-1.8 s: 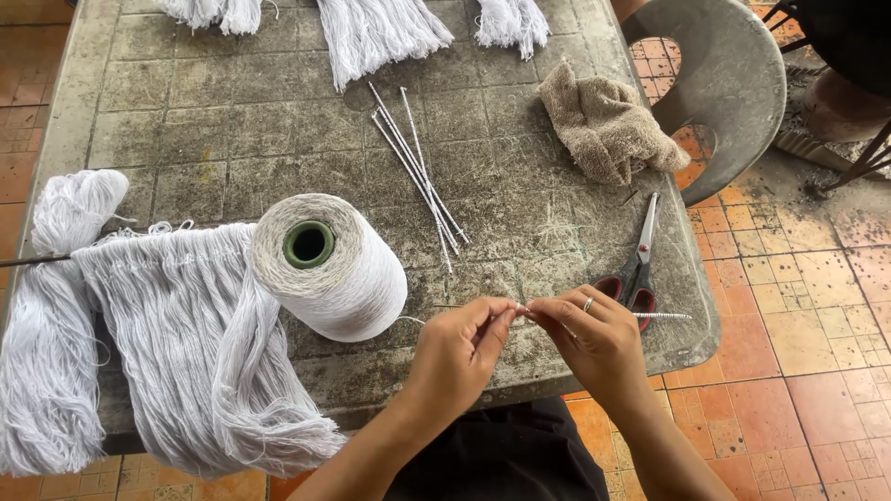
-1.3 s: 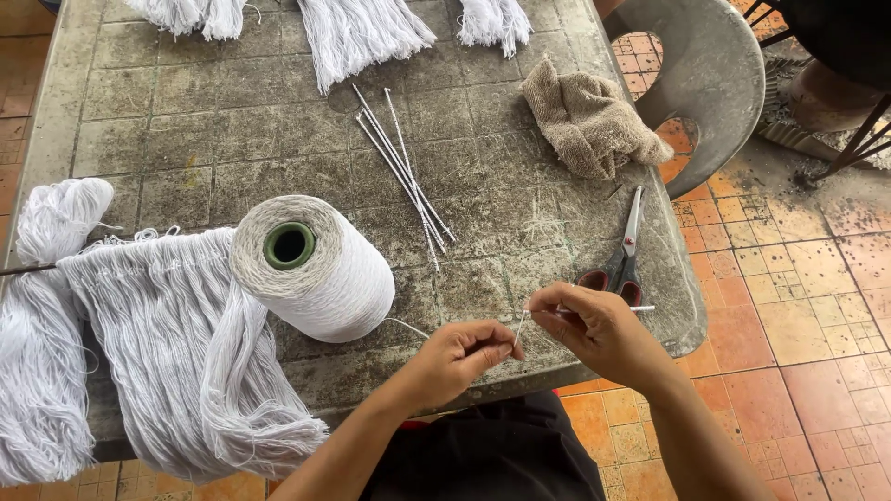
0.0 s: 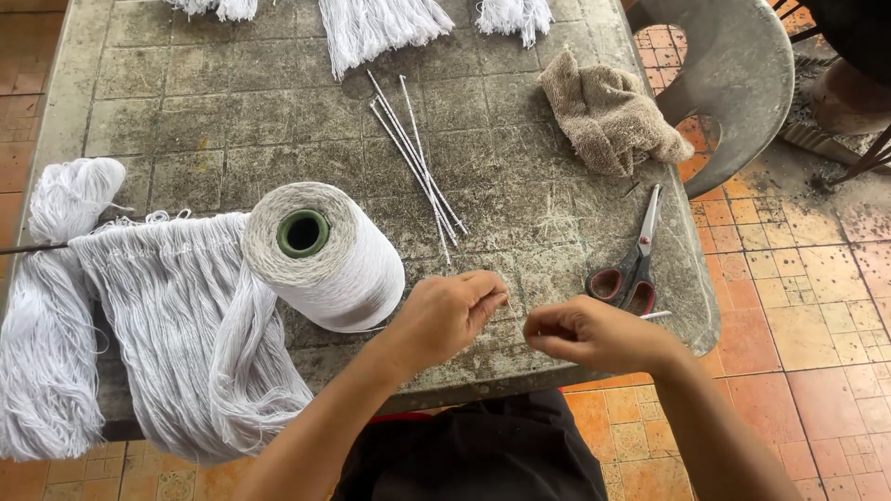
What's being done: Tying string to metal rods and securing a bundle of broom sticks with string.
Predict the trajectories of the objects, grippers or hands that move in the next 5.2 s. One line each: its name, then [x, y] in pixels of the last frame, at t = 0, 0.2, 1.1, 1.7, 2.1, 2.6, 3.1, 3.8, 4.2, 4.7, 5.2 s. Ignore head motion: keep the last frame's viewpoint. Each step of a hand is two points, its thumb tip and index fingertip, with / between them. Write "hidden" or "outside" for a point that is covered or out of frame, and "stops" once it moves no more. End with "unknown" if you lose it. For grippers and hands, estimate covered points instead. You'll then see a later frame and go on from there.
thin stick wrapped in white string: [578, 327] [561, 301] [561, 319] [559, 345] [565, 331] [568, 362] [587, 332] [585, 348] [579, 330] [576, 329] [604, 321]
strand of white string: [510, 309] [532, 334] [524, 336] [501, 339] [510, 335] [510, 349] [539, 355] [523, 349] [521, 352] [519, 364] [522, 355]
left hand: [501, 294]/[505, 304] [519, 351]/[521, 354] [507, 353]/[498, 361] [488, 333]/[488, 342] [493, 338]/[495, 340] [491, 337]/[492, 342] [524, 396]/[531, 386] [500, 348]/[508, 354] [505, 387]/[492, 390] [500, 399]/[495, 406] [506, 398]/[513, 404]
right hand: [536, 341]/[516, 344] [552, 303]/[535, 309] [534, 321]/[538, 336] [519, 347]/[522, 363] [534, 337]/[525, 354] [535, 367]/[539, 384] [548, 334]/[555, 350] [546, 357]/[541, 370] [536, 333]/[531, 346] [528, 349]/[524, 363] [534, 343]/[536, 355]

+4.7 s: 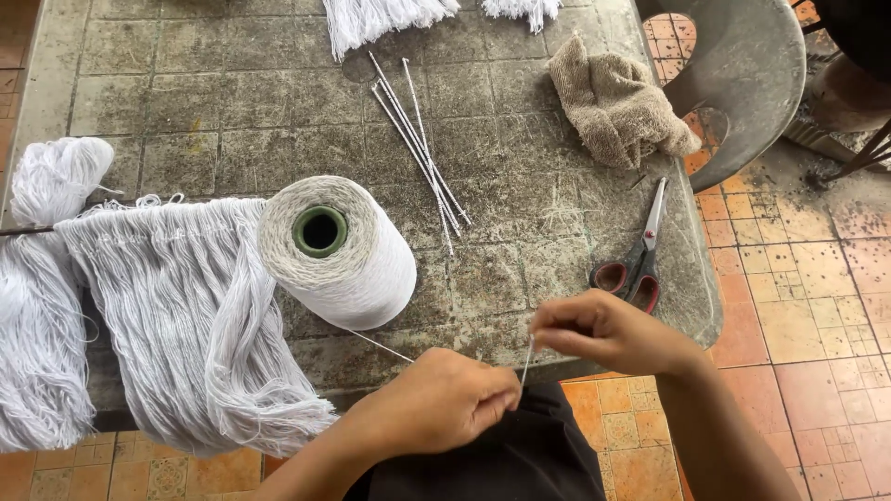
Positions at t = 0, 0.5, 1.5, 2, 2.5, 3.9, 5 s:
thin stick wrapped in white string: [588, 330] [614, 322] [653, 274] [823, 298] [811, 313] [639, 330] [615, 350]
strand of white string: [526, 363] [532, 355] [460, 304] [554, 309] [334, 102] [557, 370] [530, 353]
left hand: [507, 399]/[501, 404] [515, 398]/[522, 405] [310, 366]/[326, 361] [471, 378]/[496, 355] [178, 77]/[183, 100] [549, 416]/[536, 424] [513, 356]/[514, 371]
right hand: [537, 348]/[532, 362] [543, 342]/[543, 353] [670, 226]/[662, 236] [872, 223]/[884, 238] outside [566, 325]/[555, 341] [558, 369]/[547, 373]

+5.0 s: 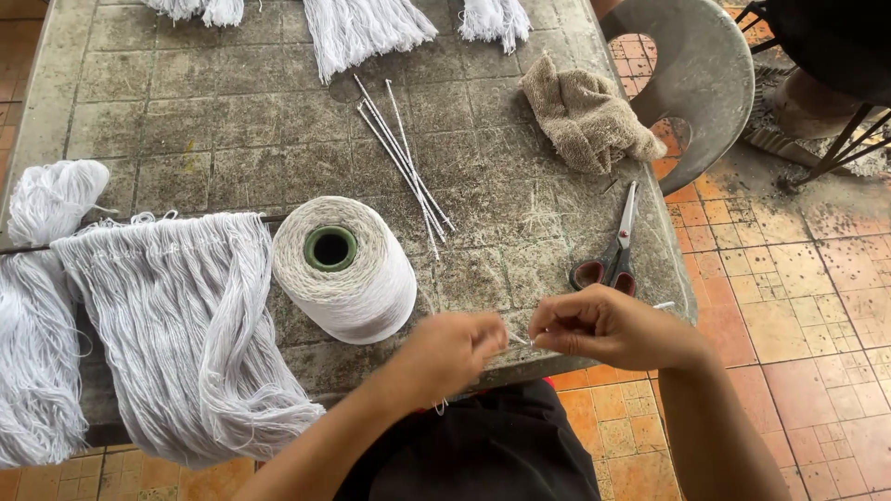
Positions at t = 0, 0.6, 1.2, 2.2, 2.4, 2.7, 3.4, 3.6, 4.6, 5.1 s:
thin stick wrapped in white string: [592, 326] [588, 328] [588, 328] [610, 318] [608, 320] [606, 316] [598, 337] [607, 335] [613, 306] [624, 305]
strand of white string: [517, 338] [509, 336] [514, 352] [523, 333] [514, 343] [524, 335] [518, 331] [532, 354] [522, 316] [537, 335]
left hand: [501, 341]/[502, 357] [497, 336]/[499, 355] [491, 383]/[495, 394] [513, 342]/[511, 355] [496, 358]/[501, 360] [514, 343]/[517, 344] [507, 328]/[504, 337] [521, 366]/[522, 375] [515, 296]/[517, 313] [531, 347]/[530, 364]
right hand: [541, 347]/[532, 352] [519, 343]/[513, 356] [525, 345]/[519, 352] [540, 324]/[527, 332] [539, 335]/[528, 345] [540, 328]/[527, 339] [534, 357]/[542, 367] [541, 342]/[538, 357] [538, 327]/[533, 335] [535, 331]/[536, 331]

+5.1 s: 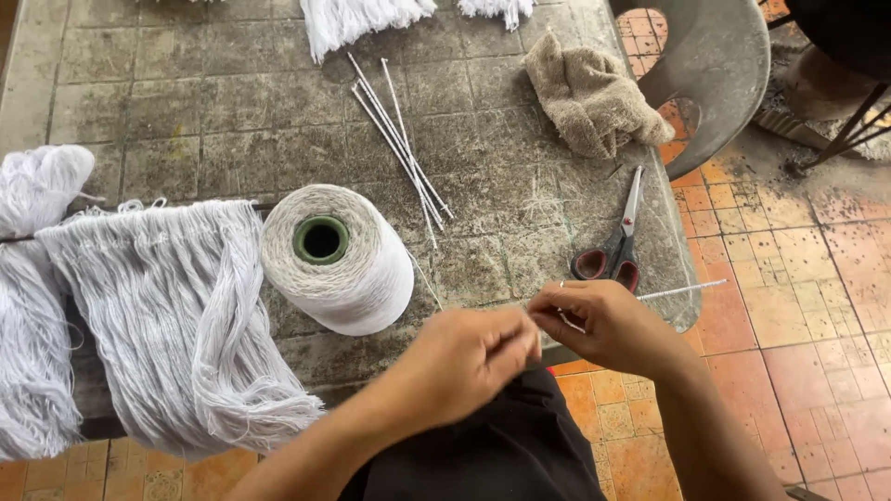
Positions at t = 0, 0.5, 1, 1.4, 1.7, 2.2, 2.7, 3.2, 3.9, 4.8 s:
thin stick wrapped in white string: [626, 298] [612, 303] [610, 318] [610, 319] [607, 320] [603, 324] [604, 321] [596, 320] [591, 331] [608, 334]
strand of white string: [535, 331] [531, 341] [533, 361] [531, 360] [508, 323] [504, 309] [505, 313] [501, 326] [504, 359] [521, 368]
left hand: [529, 343]/[527, 361] [522, 364]/[516, 375] [519, 380]/[521, 396] [519, 381]/[528, 390] [488, 311]/[492, 326] [479, 288]/[481, 295] [486, 296]/[486, 306] [486, 326]/[492, 337] [492, 373]/[493, 369] [506, 395]/[505, 397]
right hand: [533, 324]/[534, 324] [533, 324]/[536, 330] [545, 330]/[534, 343] [546, 330]/[531, 345] [538, 333]/[522, 345] [531, 348]/[545, 360] [524, 341]/[547, 356] [527, 330]/[507, 337] [525, 347]/[510, 352] [538, 359]/[539, 365]

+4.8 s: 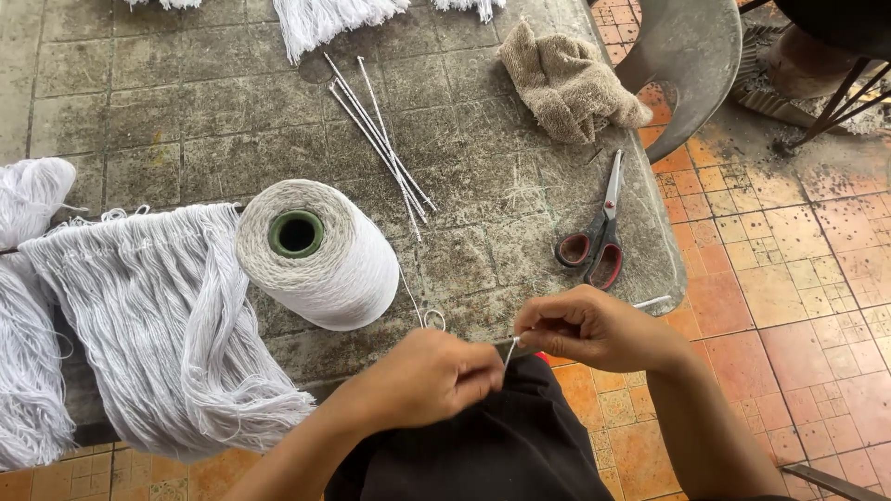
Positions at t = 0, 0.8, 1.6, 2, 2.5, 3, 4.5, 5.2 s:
thin stick wrapped in white string: [592, 317] [597, 322] [579, 301] [575, 313] [553, 311] [550, 307] [539, 283] [730, 397]
scissors with red and black handles: [603, 221] [603, 221] [603, 221] [603, 221] [603, 221] [603, 221] [603, 221] [621, 224]
strand of white string: [508, 355] [511, 348] [504, 306] [484, 312] [479, 308] [467, 290] [482, 282] [588, 384]
left hand: [494, 383]/[494, 384] [509, 352]/[492, 374] [505, 335]/[489, 349] [496, 312]/[479, 316] [478, 330]/[481, 321] [480, 307]/[473, 291] [471, 298]/[486, 310] [580, 252]/[570, 259]
right hand: [523, 345]/[526, 352] [531, 338]/[515, 344] [505, 278]/[507, 293] [493, 319]/[530, 330] [495, 304]/[491, 300] [496, 298]/[494, 296] [503, 284]/[495, 279] [663, 473]/[654, 477]

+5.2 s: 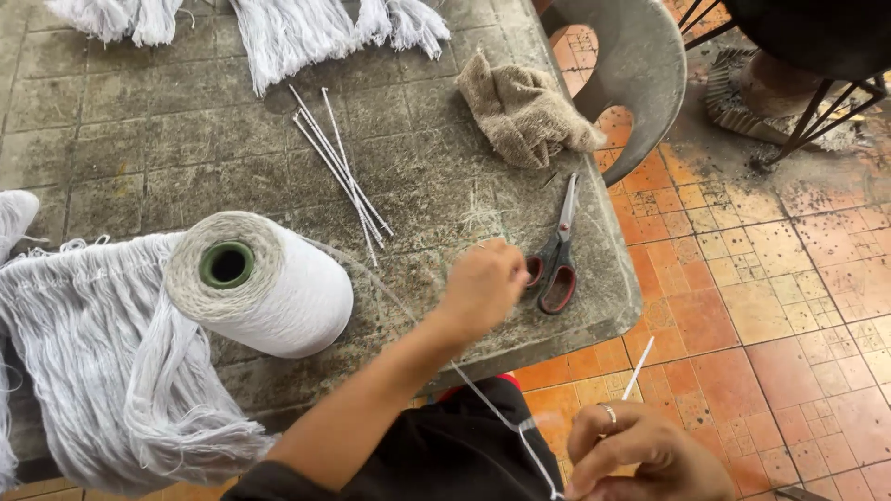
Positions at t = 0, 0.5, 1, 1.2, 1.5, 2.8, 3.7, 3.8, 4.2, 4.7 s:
thin stick wrapped in white string: [617, 412] [613, 325] [601, 275] [600, 287] [592, 293] [435, 254] [363, 180] stops
scissors with red and black handles: [560, 245] [528, 257] [528, 401] [535, 361] [543, 334] [495, 289] [495, 289] [495, 289] [497, 273] [506, 251]
strand of white string: [487, 404] [525, 359] [518, 312] [505, 318] [500, 308] [335, 307] [335, 307] [335, 307] [366, 309] [242, 409]
left hand: [527, 273]/[518, 280] [500, 301]/[497, 226] [537, 446]/[553, 409] [548, 396]/[563, 358] [548, 377]/[566, 332] [432, 318]/[441, 325] [392, 365]/[397, 363] [405, 345]/[409, 332] [434, 318]/[425, 317] [257, 424]/[257, 419]
right hand: [573, 492]/[568, 496] [595, 343]/[589, 340] [578, 269]/[581, 265] [574, 284]/[573, 282] [562, 288]/[560, 287] [413, 255]/[401, 237] [433, 250]/[438, 221] [458, 338]/[452, 292] [499, 336]/[492, 323] [495, 301]/[490, 277]

